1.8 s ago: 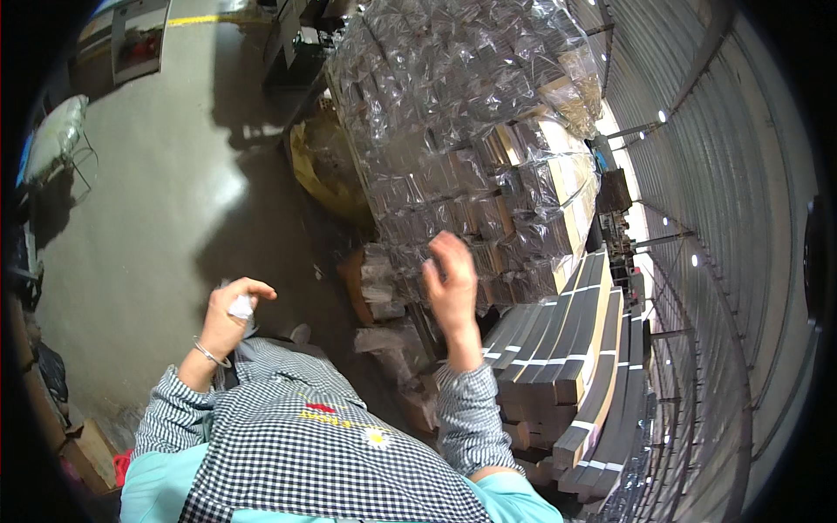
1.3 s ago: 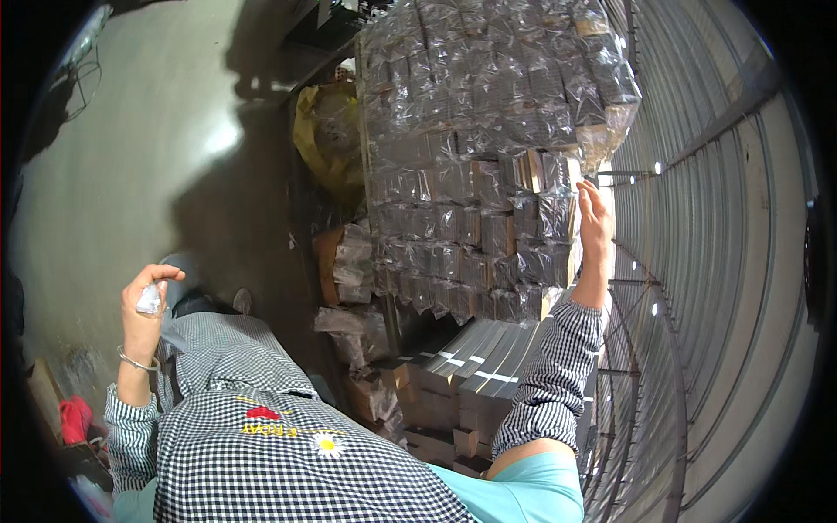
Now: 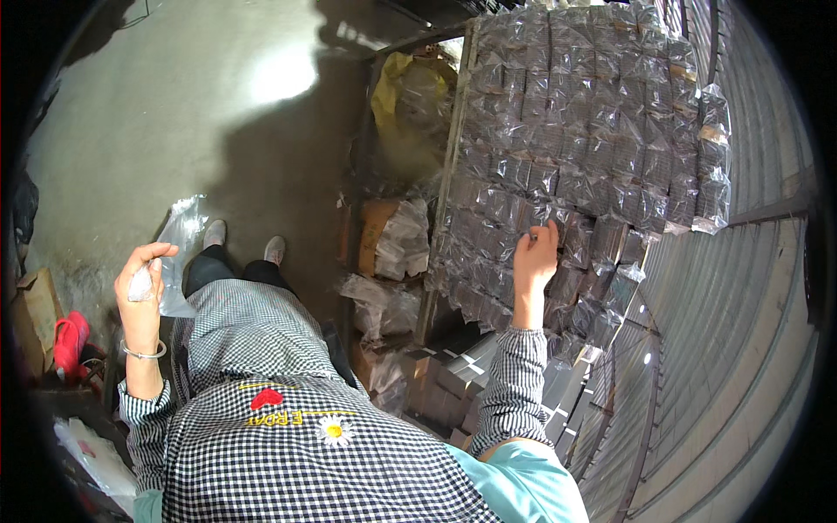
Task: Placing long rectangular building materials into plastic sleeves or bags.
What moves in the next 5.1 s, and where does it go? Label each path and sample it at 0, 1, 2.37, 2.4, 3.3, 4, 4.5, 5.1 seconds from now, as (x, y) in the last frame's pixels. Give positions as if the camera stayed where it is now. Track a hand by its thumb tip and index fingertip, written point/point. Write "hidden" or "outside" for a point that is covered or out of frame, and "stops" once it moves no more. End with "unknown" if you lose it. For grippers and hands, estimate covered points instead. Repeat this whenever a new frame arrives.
clear plastic sleeve: (177, 251) (178, 241) (232, 254) (235, 255) (370, 416) (374, 470) (376, 465) (325, 514)
left hand: (158, 258)/(165, 248) (156, 247)/(164, 237) (203, 218)/(213, 197) (210, 213)/(223, 194) (409, 437)/(405, 429) (404, 475)/(404, 463) (401, 468)/(396, 458) (337, 519)/(337, 516)
right hand: (528, 236)/(535, 231) (468, 218)/(478, 210) (334, 267)/(344, 250) (326, 278)/(335, 262) (343, 414)/(350, 395) (366, 466)/(368, 462) (381, 467)/(375, 464) (320, 522)/(318, 520)

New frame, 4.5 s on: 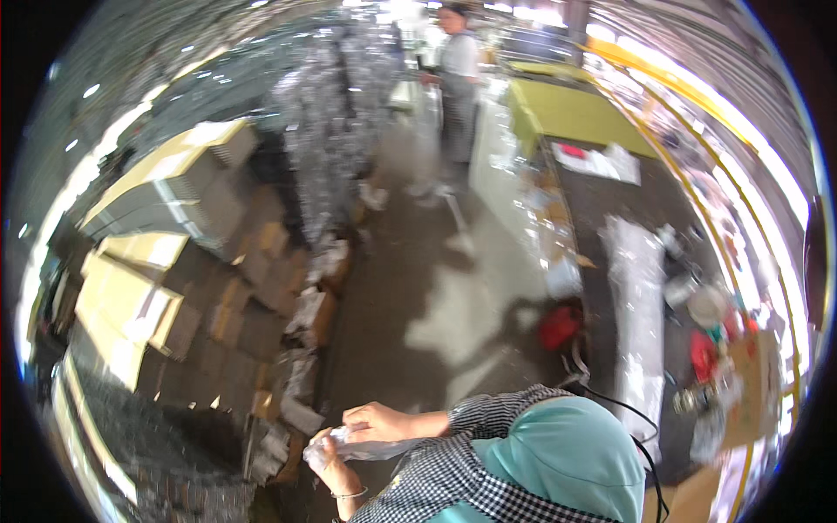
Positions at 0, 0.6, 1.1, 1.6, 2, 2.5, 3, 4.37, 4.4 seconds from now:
clear plastic sleeve: (356, 448) (458, 376) (524, 296) (522, 247) (494, 195) (532, 162) (562, 115) (522, 111) (523, 110)
left hand: (327, 436)/(329, 432) (450, 353)/(447, 347) (528, 275)/(523, 273) (523, 214)/(527, 216) (482, 158)/(485, 158) (530, 121)/(534, 122) (554, 109)/(557, 108) (514, 81)/(518, 80) (515, 80)/(519, 79)
right hand: (351, 440)/(355, 429) (474, 356)/(475, 350) (524, 317)/(519, 311) (520, 288)/(517, 282) (505, 236)/(503, 236) (526, 207)/(525, 207) unknown

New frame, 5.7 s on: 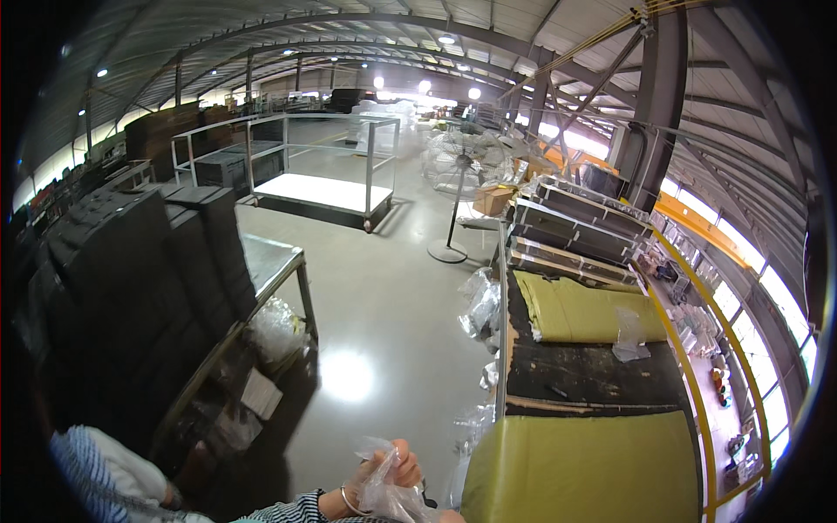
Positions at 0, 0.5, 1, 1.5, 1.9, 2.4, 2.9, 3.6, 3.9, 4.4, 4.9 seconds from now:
clear plastic sleeve: (390, 494) (413, 333) (424, 254) (452, 220) (451, 212) (443, 196) (443, 185) stops
left hand: (391, 450)/(394, 464) (412, 270)/(403, 272) (419, 204)/(417, 209) (453, 182)/(452, 183) (454, 180)/(457, 183) (439, 170)/(442, 170) (437, 161)/(441, 162) (440, 166)/(443, 166) (445, 167)/(442, 170) (441, 164)/(444, 165) (442, 164)/(446, 164)
right hand: (431, 509)/(428, 505) (443, 356)/(440, 360) (447, 292)/(444, 291) (465, 245)/(463, 249) (462, 236)/(462, 238) (459, 218)/(458, 221) (456, 203)/(454, 206) (458, 212)/(456, 214) stops

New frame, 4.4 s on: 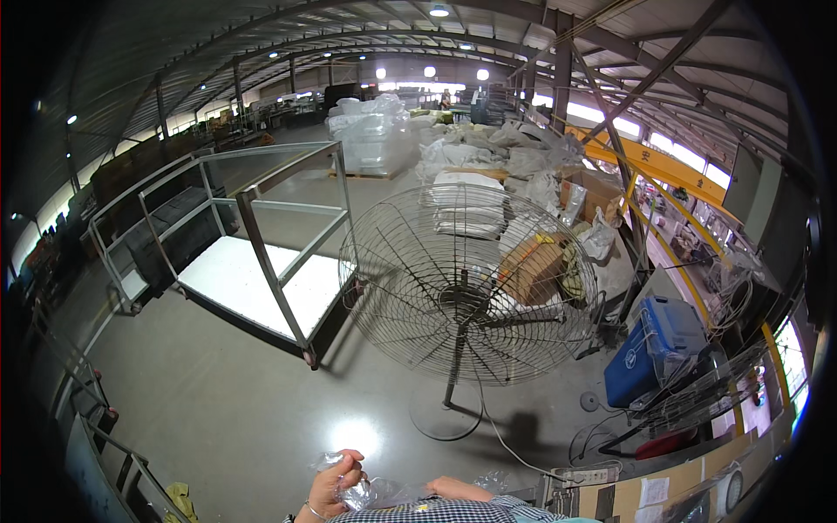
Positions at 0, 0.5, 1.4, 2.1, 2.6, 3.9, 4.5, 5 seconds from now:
clear plastic sleeve: (366, 494) (365, 493) (366, 498) (369, 498) (369, 496) (372, 493) outside hidden
left hand: (339, 452)/(354, 458) (344, 453)/(358, 457) (346, 456)/(357, 460) (344, 458)/(358, 458) (342, 455)/(359, 458) (357, 468)/(357, 451) unknown
right hand: (429, 493)/(424, 492) (431, 495)/(430, 494) (431, 494)/(429, 493) (429, 497)/(425, 493) (430, 496)/(426, 493) (433, 500)/(422, 496) outside unknown

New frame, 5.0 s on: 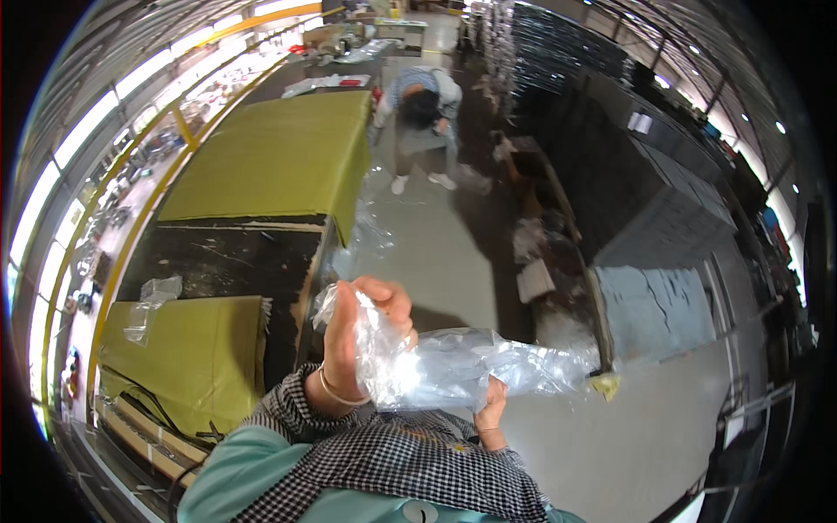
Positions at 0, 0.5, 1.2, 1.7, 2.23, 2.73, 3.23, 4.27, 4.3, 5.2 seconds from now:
clear plastic sleeve: (445, 367) (392, 208) (382, 107) (376, 85) (383, 73) (370, 73) (379, 75) (384, 105) (378, 106) (366, 113)
left hand: (336, 280)/(385, 289) (345, 91)/(376, 78) (365, 36)/(379, 31) (372, 23)/(380, 20) (371, 29)/(373, 30) (356, 38)/(356, 40) (369, 36)/(369, 40) (409, 96)/(407, 97) (406, 98)/(404, 98) (429, 116)/(424, 121)
right hand: (475, 388)/(481, 376) (439, 245)/(435, 228) (418, 143)/(418, 140) (405, 115)/(407, 118) (415, 85)/(416, 87) (399, 79)/(398, 81) (383, 78)/(381, 83) (354, 103)/(353, 108) (351, 102)/(349, 107) (393, 99)/(390, 102)

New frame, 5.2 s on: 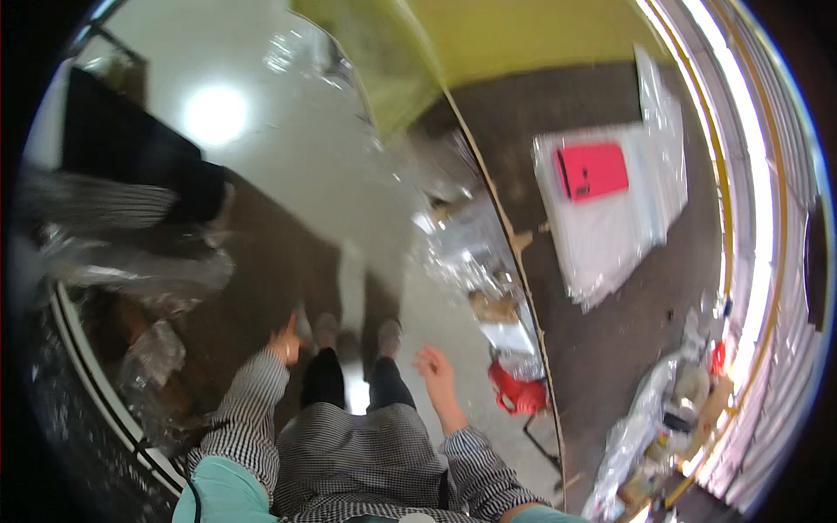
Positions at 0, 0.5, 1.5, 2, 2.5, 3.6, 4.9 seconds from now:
left hand: (290, 355)/(306, 344) (336, 521)/(327, 513) outside outside outside unknown
right hand: (421, 363)/(425, 346) (368, 416)/(359, 407) outside unknown

